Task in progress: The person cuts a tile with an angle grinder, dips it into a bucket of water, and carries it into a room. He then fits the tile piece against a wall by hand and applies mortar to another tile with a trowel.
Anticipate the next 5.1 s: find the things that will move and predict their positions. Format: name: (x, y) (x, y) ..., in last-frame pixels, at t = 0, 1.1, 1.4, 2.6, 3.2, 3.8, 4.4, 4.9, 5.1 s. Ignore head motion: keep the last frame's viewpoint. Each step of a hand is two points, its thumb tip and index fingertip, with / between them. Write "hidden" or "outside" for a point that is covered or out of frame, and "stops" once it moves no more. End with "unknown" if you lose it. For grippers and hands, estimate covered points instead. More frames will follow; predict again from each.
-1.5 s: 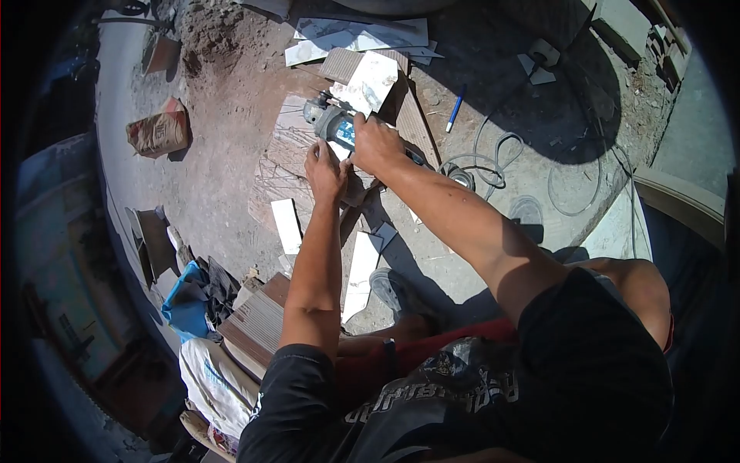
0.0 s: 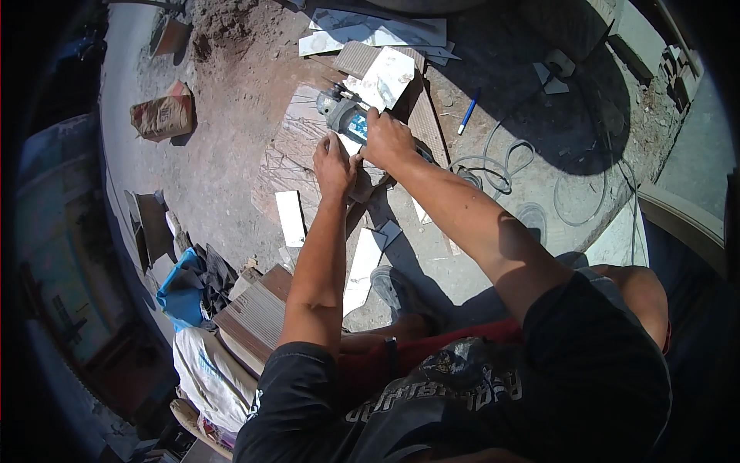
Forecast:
angle grinder: (353, 119) (352, 119) (353, 119) (357, 120) (362, 124) (368, 128) (374, 131) (381, 135) (383, 135)
right hand: (363, 153)/(377, 117) (364, 151)/(378, 118) (363, 153)/(378, 119) (370, 152)/(383, 120) (377, 153)/(388, 122) (385, 158)/(395, 126) (392, 161)/(401, 131) (399, 165)/(408, 135) (402, 166)/(410, 137)

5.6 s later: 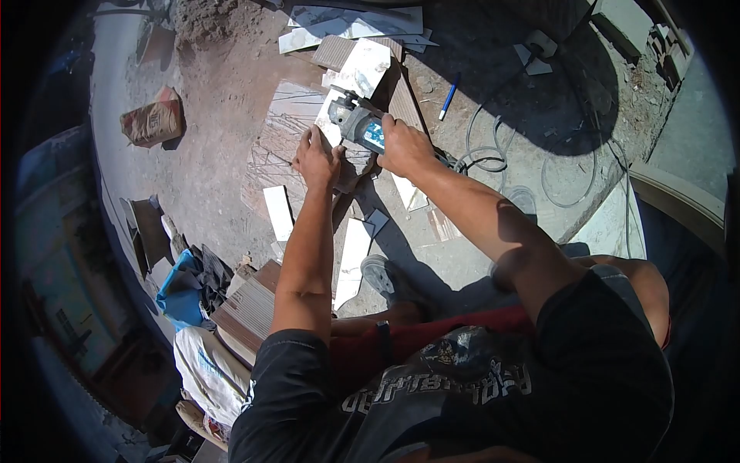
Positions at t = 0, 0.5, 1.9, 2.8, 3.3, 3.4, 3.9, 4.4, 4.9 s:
angle grinder: (367, 128) (366, 129) (333, 111) stops
right hand: (387, 155)/(392, 125) (387, 155)/(392, 124) (350, 141)/(359, 108) (355, 136)/(359, 110) stops

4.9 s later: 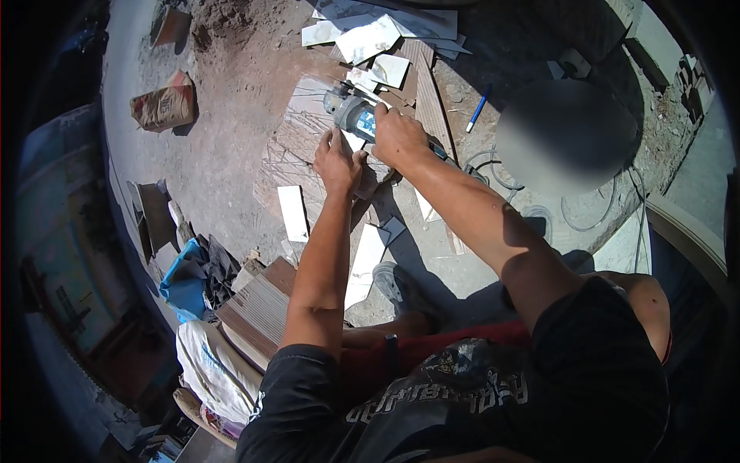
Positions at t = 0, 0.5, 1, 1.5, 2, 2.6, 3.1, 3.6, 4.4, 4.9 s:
angle grinder: (358, 116) (371, 124) (375, 127) (359, 117) (364, 121) (379, 114) (432, 109) (440, 118) (474, 125) (495, 95)
small white marbled tile piece: (354, 139) (352, 135) (352, 134) (353, 140) (354, 139) (354, 125) (356, 121) (351, 131) stops
left hand: (362, 155)/(336, 128) (362, 154)/(334, 128) (362, 155)/(334, 128) (361, 154)/(335, 129) (362, 155)/(335, 129) (361, 154)/(334, 127) (362, 155)/(328, 133) (448, 119)/(444, 112) (495, 176)/(475, 130) (464, 150)/(442, 116)
right hand: (380, 143)/(387, 116) (395, 152)/(400, 123) (399, 151)/(402, 124) (381, 142)/(386, 116) (384, 149)/(392, 119) (402, 146)/(413, 116) (434, 138)/(461, 110) (433, 139)/(463, 113) (484, 115)/(477, 110) (477, 101)/(496, 108)

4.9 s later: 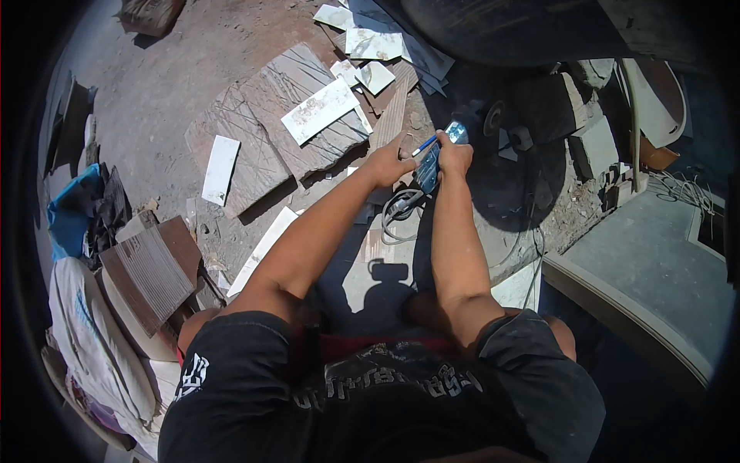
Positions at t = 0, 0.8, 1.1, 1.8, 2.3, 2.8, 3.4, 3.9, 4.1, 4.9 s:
angle grinder: (458, 134) (462, 119) (460, 120) hidden hidden hidden hidden hidden hidden hidden
small white marbled tile piece: (319, 111) (322, 97) (306, 77) hidden hidden hidden hidden (62, 114) (69, 123) (77, 113)
left hand: (416, 167)/(405, 134) (324, 117)/(301, 96) (275, 80)/(324, 81) unknown

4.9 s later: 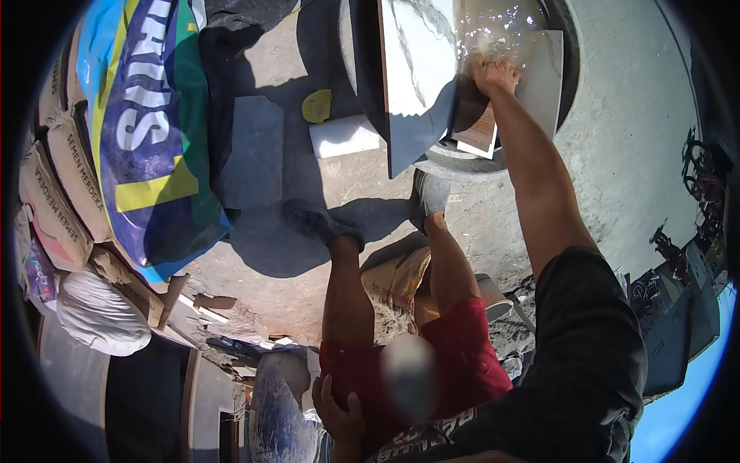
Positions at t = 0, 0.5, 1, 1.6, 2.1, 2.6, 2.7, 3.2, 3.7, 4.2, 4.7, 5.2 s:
right hand: (474, 58)/(495, 51) (479, 59)/(512, 58) (495, 44)/(506, 53) (474, 56)/(491, 48) (471, 54)/(480, 47) (475, 55)/(490, 42) (472, 63)/(489, 48) (475, 59)/(493, 45) (473, 56)/(490, 44) stops

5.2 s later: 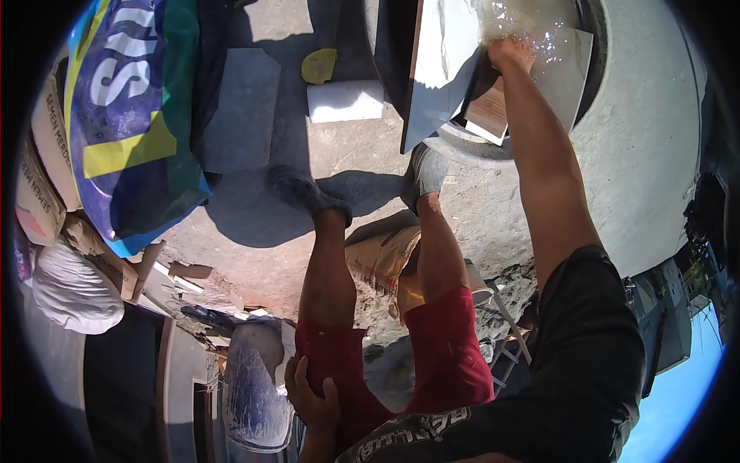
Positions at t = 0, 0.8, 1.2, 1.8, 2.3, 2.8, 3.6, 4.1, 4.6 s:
small white marbled tile piece: hidden (513, 45) (518, 46) (615, 76) (413, 423) (192, 447) (105, 365) (76, 359) (62, 356)
right hand: (495, 38)/(510, 30) (516, 37)/(527, 35) (504, 35)/(527, 43) (619, 83)/(630, 83) (450, 453)/(507, 432) (200, 449)/(193, 446) (109, 363)/(103, 355) (99, 356)/(97, 350) (62, 359)/(60, 353)

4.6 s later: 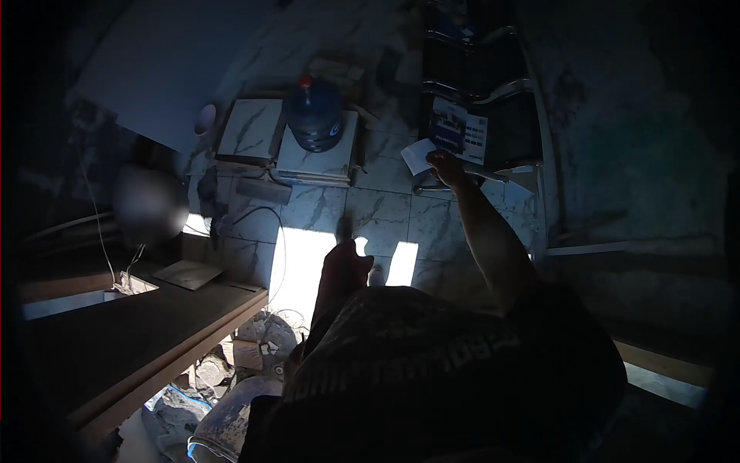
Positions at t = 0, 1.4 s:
small white marbled tile piece: (421, 155) outside
left hand: (305, 346)/(301, 346) (345, 37)/(336, 49)
right hand: (426, 157)/(427, 157) outside

